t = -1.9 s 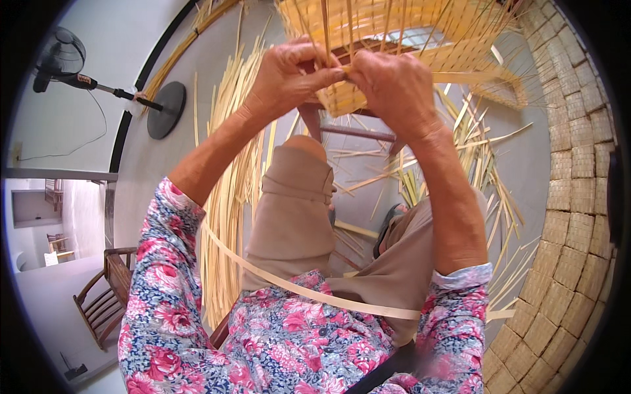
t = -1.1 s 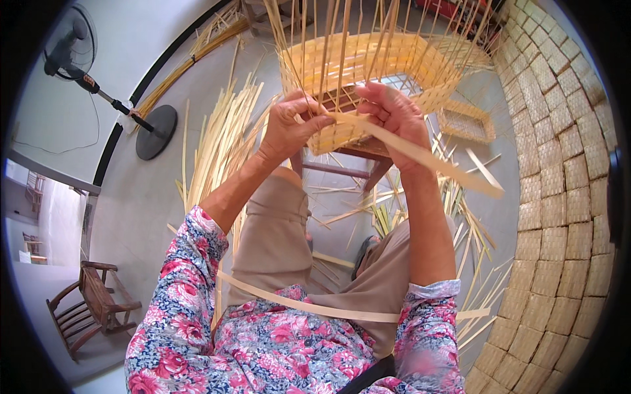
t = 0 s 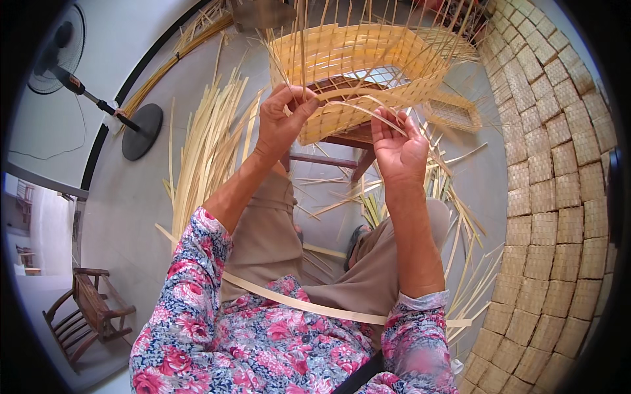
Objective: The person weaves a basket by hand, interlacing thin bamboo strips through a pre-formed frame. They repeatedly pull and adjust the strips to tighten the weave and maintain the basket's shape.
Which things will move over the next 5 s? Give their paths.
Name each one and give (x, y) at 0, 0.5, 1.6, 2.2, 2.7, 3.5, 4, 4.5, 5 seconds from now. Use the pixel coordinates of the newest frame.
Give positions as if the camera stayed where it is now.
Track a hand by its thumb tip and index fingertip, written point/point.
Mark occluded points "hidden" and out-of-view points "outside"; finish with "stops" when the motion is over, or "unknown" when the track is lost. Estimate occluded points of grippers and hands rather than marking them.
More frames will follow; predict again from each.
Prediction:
large unfinished bamboo basket: (357, 74) (360, 84) (344, 86) (339, 96) (350, 87) (347, 72) (361, 82) (337, 88) (322, 84)
thin bamboo weaving strips: (370, 100) (394, 101) (375, 106) (373, 102) (398, 111) (423, 139) (440, 136) (406, 117) (442, 138)
left hand: (318, 102)/(314, 100) (295, 103)/(296, 102) (253, 107)/(255, 98) (254, 108)/(254, 101) (239, 93)/(237, 78) (348, 104)/(344, 95) (348, 95)/(349, 94) (315, 97)/(319, 85) (358, 116)/(361, 105)
right hand: (410, 116)/(400, 112) (394, 113)/(392, 106) (429, 113)/(423, 109) (433, 113)/(426, 108) (418, 114)/(412, 110) (361, 123)/(360, 83) (383, 126)/(386, 111) (423, 119)/(415, 115) (418, 133)/(424, 114)

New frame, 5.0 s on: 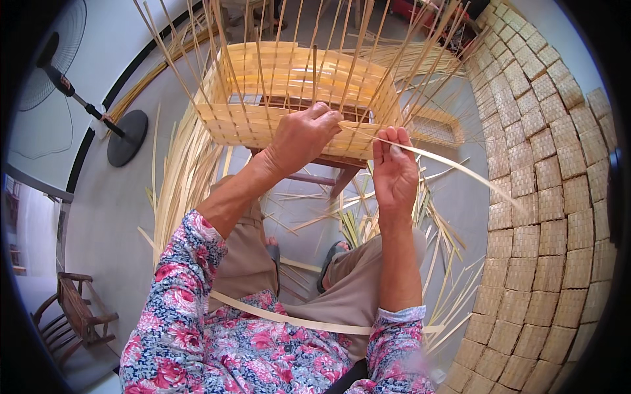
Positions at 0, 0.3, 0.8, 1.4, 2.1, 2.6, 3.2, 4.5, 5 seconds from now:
large unfinished bamboo basket: (301, 97) (303, 97) (296, 93) (302, 98) (299, 102) (288, 117) (301, 126) (282, 107) (272, 99)
thin bamboo weaving strips: (419, 152) (415, 187) (385, 151) (398, 144) (438, 165) (409, 185) (399, 163) (336, 120) (325, 160)
left hand: (334, 129)/(338, 118) (336, 131)/(332, 126) (333, 131)/(332, 125) (330, 122)/(326, 122) (284, 109)/(286, 103) (325, 147)/(324, 136) (310, 157)/(311, 152) (278, 144)/(272, 144) (278, 157)/(269, 152)
right hand: (395, 147)/(402, 128) (390, 140)/(390, 122) (358, 131)/(359, 130) (424, 133)/(416, 128) (381, 147)/(387, 137) (341, 156)/(346, 155) (324, 155)/(340, 154) (314, 137)/(316, 134) (350, 129)/(333, 130)

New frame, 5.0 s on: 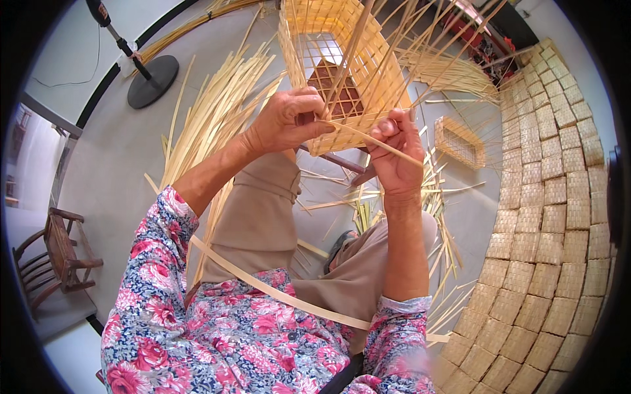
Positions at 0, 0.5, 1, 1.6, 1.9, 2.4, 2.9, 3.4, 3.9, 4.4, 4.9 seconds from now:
large unfinished bamboo basket: (340, 69) (338, 68) (346, 64) (347, 67) (348, 73) (347, 79) (337, 80) (332, 67) (365, 74) (372, 86) (377, 82)
thin bamboo weaving strips: (380, 144) (408, 136) (429, 140) (428, 135) (394, 119) (405, 136) (388, 130) (388, 119) (393, 132) (395, 129) (451, 181)
left hand: (331, 128)/(322, 120) (338, 122)/(330, 114) (332, 119)/(324, 118) (325, 114)/(319, 111) (325, 108)/(317, 107) (317, 112)/(309, 106) (290, 111)/(287, 106) (295, 100)/(268, 63) (315, 55)/(311, 35) (324, 77)/(322, 53) (375, 105)/(371, 100)
right hand: (411, 121)/(397, 117) (377, 99)/(367, 109) (410, 115)/(396, 117) (429, 106)/(423, 104) (440, 127)/(438, 119) (405, 131)/(417, 116) (405, 137)/(407, 138) (400, 132)/(391, 119) (403, 143)/(388, 128) (401, 140)/(391, 127) (393, 132)/(379, 119)

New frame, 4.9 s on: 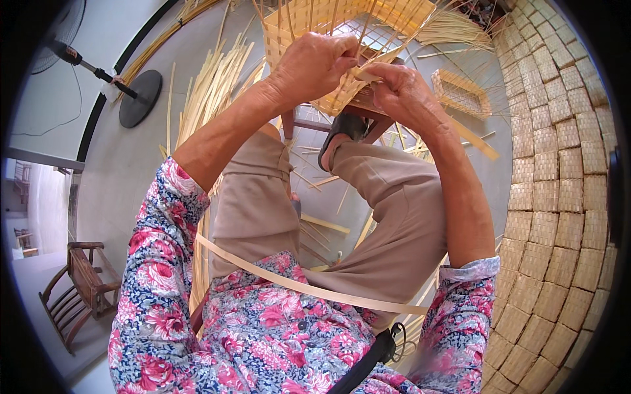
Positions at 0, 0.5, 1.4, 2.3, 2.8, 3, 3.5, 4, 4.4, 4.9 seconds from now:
large unfinished bamboo basket: (350, 34) (339, 40) (338, 67) (339, 70) (346, 33) (354, 37) (349, 26) (354, 25) (353, 25) (360, 34)
thin bamboo weaving strips: (458, 128) (452, 103) (431, 90) (435, 85) (388, 48) (376, 63) (369, 111) (387, 133) (375, 77) (397, 50)
left hand: (354, 59)/(348, 55) (350, 68)/(348, 64) (327, 106)/(332, 93) (318, 107)/(328, 93) (308, 71)/(302, 70) (317, 78)/(312, 76) (316, 84)/(310, 73) (319, 81)/(311, 71) (315, 70)/(315, 63) (315, 72)/(303, 67)
right hand: (381, 85)/(363, 75) (360, 80)/(367, 79) (337, 99)/(368, 93) (331, 99)/(357, 93) (363, 69)/(361, 64) (370, 84)/(365, 74) (340, 59)/(333, 36) (376, 53)/(384, 36) (413, 51)/(397, 53) (383, 64)/(385, 41)

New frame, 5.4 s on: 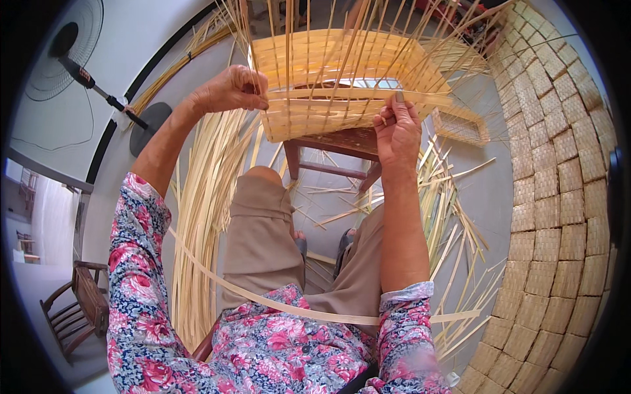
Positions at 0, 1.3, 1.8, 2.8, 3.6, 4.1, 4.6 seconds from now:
large unfinished bamboo basket: (347, 84) (339, 69) (334, 61) (339, 70) (335, 71) (337, 71) (350, 70)
thin bamboo weaving strips: (370, 95) (373, 99) (377, 124) (368, 83) (383, 92) (380, 91) (363, 104)
left hand: (265, 107)/(260, 103) (329, 100)/(335, 85) (337, 95)/(332, 87) (335, 80)/(340, 71) (310, 95)/(304, 58) (353, 84)/(352, 77) (332, 82)/(333, 81)
right hand: (398, 96)/(398, 98) (393, 104)/(392, 96) (359, 85)/(356, 56) (376, 82)/(377, 79) (393, 95)/(390, 96) (393, 99)/(391, 95) (367, 88)/(365, 75)

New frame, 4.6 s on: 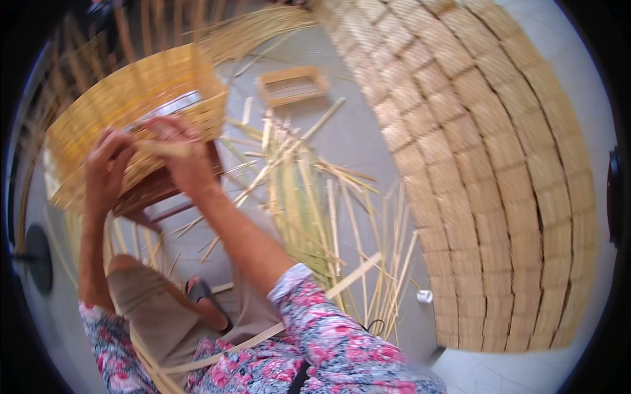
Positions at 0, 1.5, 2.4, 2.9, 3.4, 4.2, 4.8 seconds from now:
large unfinished bamboo basket: (138, 123) (122, 128) (128, 138) (133, 127) (122, 135) (126, 142) (128, 153)
thin bamboo weaving strips: (163, 149) (179, 105) (178, 108) (175, 110) (148, 128) (162, 128) (163, 131)
left hand: (127, 147)/(128, 145) (148, 118)/(144, 118) (146, 117)/(141, 111) (145, 118)/(140, 120) (121, 136)/(118, 132) (135, 115)/(129, 117) (133, 117)/(126, 112)
right hand: (159, 131)/(155, 117) (195, 85)/(205, 84) (204, 108)/(198, 92) (209, 109)/(199, 89) (175, 116)/(174, 108) (177, 124)/(178, 120) (181, 125)/(175, 118)

